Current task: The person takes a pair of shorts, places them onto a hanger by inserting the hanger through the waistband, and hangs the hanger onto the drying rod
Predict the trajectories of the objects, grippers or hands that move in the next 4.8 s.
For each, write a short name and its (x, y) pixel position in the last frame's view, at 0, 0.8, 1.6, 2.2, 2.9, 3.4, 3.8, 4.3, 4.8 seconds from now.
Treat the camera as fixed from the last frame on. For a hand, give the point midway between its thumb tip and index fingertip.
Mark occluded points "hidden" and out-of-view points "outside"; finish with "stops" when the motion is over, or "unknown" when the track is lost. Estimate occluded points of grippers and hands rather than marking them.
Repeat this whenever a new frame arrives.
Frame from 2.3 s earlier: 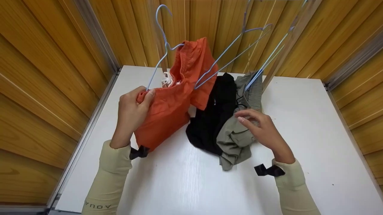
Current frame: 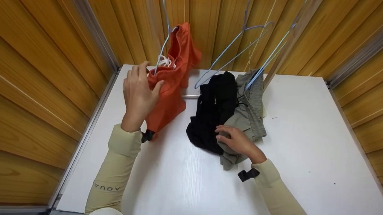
left hand: (160, 74) (181, 88) (192, 119) (194, 129) (202, 132) (209, 133) (211, 132) (211, 126) (210, 121)
right hand: (219, 136) (219, 136) (220, 135) (219, 135) (217, 136) (211, 135) (216, 135) (216, 135) (212, 137)

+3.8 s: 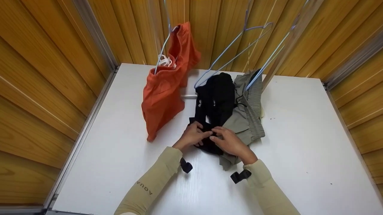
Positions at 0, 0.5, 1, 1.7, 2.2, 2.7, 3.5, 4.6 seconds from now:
black shorts: (214, 111) (214, 111) (214, 111) (211, 110) (210, 111) (210, 112) (213, 113) (220, 116)
left hand: (210, 132) (209, 126) (209, 121) (219, 126) (224, 129) (226, 132) (224, 131) (207, 122)
right hand: (215, 135) (215, 135) (211, 137) (226, 124) (231, 122) (234, 121) (237, 123) (252, 118)

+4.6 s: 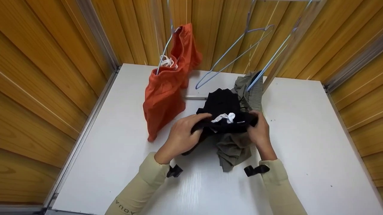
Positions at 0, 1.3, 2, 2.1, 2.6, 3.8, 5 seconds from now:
black shorts: (221, 117) (219, 125) (219, 128) (219, 129) (218, 130) (217, 134) (215, 134)
left hand: (208, 123) (197, 117) (197, 122) (197, 123) (201, 125) (201, 124) (203, 90)
right hand: (253, 119) (263, 121) (256, 121) (257, 123) (262, 125) (261, 125) (259, 125)

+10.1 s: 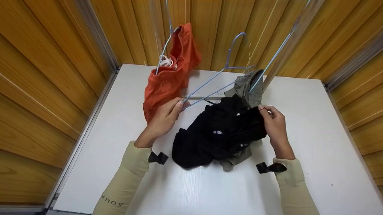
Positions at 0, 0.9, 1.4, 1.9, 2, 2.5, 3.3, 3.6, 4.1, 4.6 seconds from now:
blue wire hanger: (226, 68) (219, 77) (219, 78) (218, 84) (219, 85) (224, 92) (227, 95) (229, 96) (232, 100) (229, 97)
left hand: (189, 106) (183, 110) (177, 110) (173, 112) (173, 113) (174, 115) (173, 115) (174, 116) (179, 116) (176, 114)
right hand: (262, 109) (266, 110) (270, 111) (272, 111) (271, 110) (268, 107) (261, 105) (260, 105) (252, 105) (249, 109)

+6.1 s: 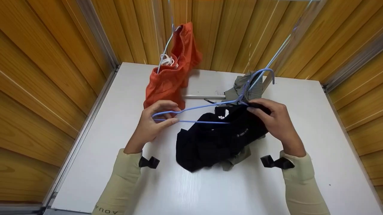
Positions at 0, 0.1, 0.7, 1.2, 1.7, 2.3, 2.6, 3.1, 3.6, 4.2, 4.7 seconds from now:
black shorts: (218, 136) (218, 136) (219, 136) (218, 136) (219, 138) (221, 137) (223, 135) (223, 130) (223, 127) (224, 125) (227, 124)
blue wire hanger: (241, 100) (242, 99) (246, 99) (248, 100) (249, 101) (254, 100) (259, 100) (262, 100) (260, 102) (262, 102) (259, 104)
left hand: (180, 115) (180, 114) (194, 119) (203, 125) (204, 132) (201, 133) (197, 130) (190, 121) (182, 115) (178, 112) (178, 112)
right hand: (252, 108) (253, 107) (256, 106) (256, 107) (256, 107) (263, 105) (267, 106) (269, 108) stops

